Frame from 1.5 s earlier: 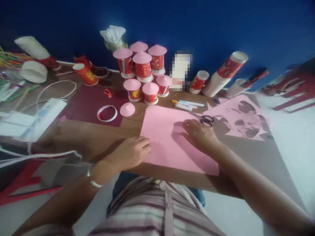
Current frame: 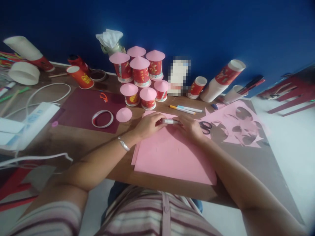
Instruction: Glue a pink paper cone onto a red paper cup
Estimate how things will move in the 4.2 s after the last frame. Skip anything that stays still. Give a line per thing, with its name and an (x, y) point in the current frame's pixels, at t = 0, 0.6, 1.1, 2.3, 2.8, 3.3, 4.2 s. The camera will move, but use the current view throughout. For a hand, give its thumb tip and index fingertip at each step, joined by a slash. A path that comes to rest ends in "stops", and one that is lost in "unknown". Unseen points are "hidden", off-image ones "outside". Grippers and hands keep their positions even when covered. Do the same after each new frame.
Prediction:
white glue stick: (171, 121) (182, 113) stops
left hand: (166, 125)/(166, 121) (163, 124)/(165, 123) (163, 124)/(164, 124) (163, 124)/(164, 125) (161, 121)/(162, 122) (162, 124)/(160, 126) (164, 127)/(159, 129)
right hand: (174, 123)/(172, 120) (185, 115)/(184, 111) (200, 120)/(197, 118) (190, 128)/(190, 123) (180, 144)/(176, 146) (177, 145)/(176, 146) (174, 132)/(171, 130)

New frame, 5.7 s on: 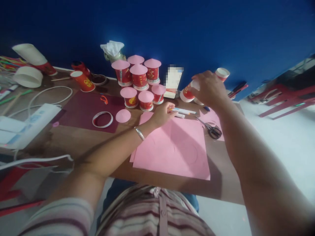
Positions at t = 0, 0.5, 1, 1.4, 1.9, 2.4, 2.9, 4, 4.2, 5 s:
red paper cup with gold print: (190, 91) (184, 107) (176, 119) (163, 128) (163, 128) (163, 128) (162, 126) (150, 114) (152, 116) (161, 125)
red paper cup with gold print: hidden (172, 111) (149, 99) (166, 93) (195, 94) (189, 92) stops
left hand: (176, 113)/(175, 107) (172, 112)/(170, 114) (141, 105)/(139, 108) (154, 103)/(152, 105) (168, 103)/(166, 101) (154, 115)/(152, 114) (162, 140)/(161, 113) (154, 119)/(154, 115) (157, 123)/(154, 114) (148, 131)/(160, 119)
right hand: (189, 89)/(191, 80) (189, 102)/(186, 95) (179, 116)/(181, 106) (171, 124)/(177, 104) (190, 96)/(205, 79) (188, 91)/(194, 87) (185, 101)/(185, 94) (174, 126)/(167, 121) (171, 126)/(167, 125) (181, 113)/(180, 111)

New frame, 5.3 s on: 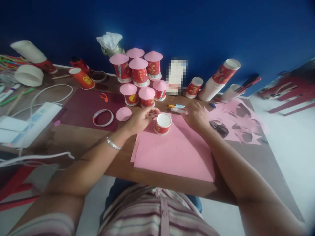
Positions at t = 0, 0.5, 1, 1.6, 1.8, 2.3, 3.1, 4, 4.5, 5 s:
white marker with orange end: (181, 108) (181, 108) (182, 108) (179, 110) (180, 110) (182, 110) (185, 109) (190, 106) stops
orange marker cap: (171, 106) (171, 106) (171, 106) (165, 110) (165, 110) (166, 113) (166, 113) (169, 115) (175, 115) (175, 115)
left hand: (156, 117)/(159, 113) (169, 113)/(167, 112) (168, 114)/(167, 114) (168, 111)/(167, 110) (168, 111)/(166, 113) (170, 115)/(168, 114) (169, 114)/(166, 116) (172, 115)/(170, 116) (174, 115)/(173, 115) (162, 111)/(168, 110)
right hand: (183, 113)/(182, 111) (186, 108)/(184, 108) (188, 110)/(187, 110) (179, 114)/(179, 112) (180, 112)/(180, 111) (182, 111)/(178, 110) (186, 107)/(181, 109) (194, 103)/(189, 106) stops

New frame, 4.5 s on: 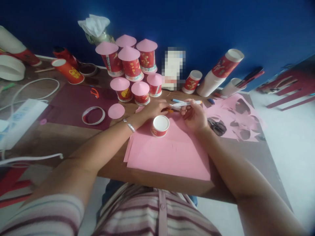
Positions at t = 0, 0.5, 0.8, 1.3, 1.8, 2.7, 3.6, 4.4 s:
red paper cup with gold print: (160, 127) (160, 127) (160, 126) (159, 118) (160, 115) (155, 109) stops
white marker with orange end: (187, 104) (187, 103) (187, 103) (189, 103) (180, 115) (188, 122) (186, 124) (186, 133)
left hand: (170, 112)/(170, 111) (157, 107)/(163, 106) (156, 141)/(165, 115) (159, 111)/(163, 112) (159, 113)/(163, 116) (163, 126)/(162, 107) (163, 129)/(166, 111) (165, 127)/(167, 111)
right hand: (192, 99)/(186, 102) (192, 99)/(187, 101) (191, 99)/(186, 101) (189, 101)/(190, 106) (163, 132)/(168, 119) (180, 122)/(177, 122) (178, 121)/(176, 123) (172, 129)/(172, 126)

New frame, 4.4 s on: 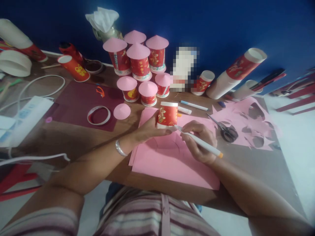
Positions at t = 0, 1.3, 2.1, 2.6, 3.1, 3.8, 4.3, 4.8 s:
white marker with orange end: (199, 142) (189, 145) (191, 145) (195, 152) (197, 148) (194, 148) stops
right hand: (183, 135)/(183, 133) (176, 146)/(173, 132) (178, 144)/(175, 134) (177, 140)/(180, 141) (179, 136)/(182, 137) (178, 136)/(180, 137) stops

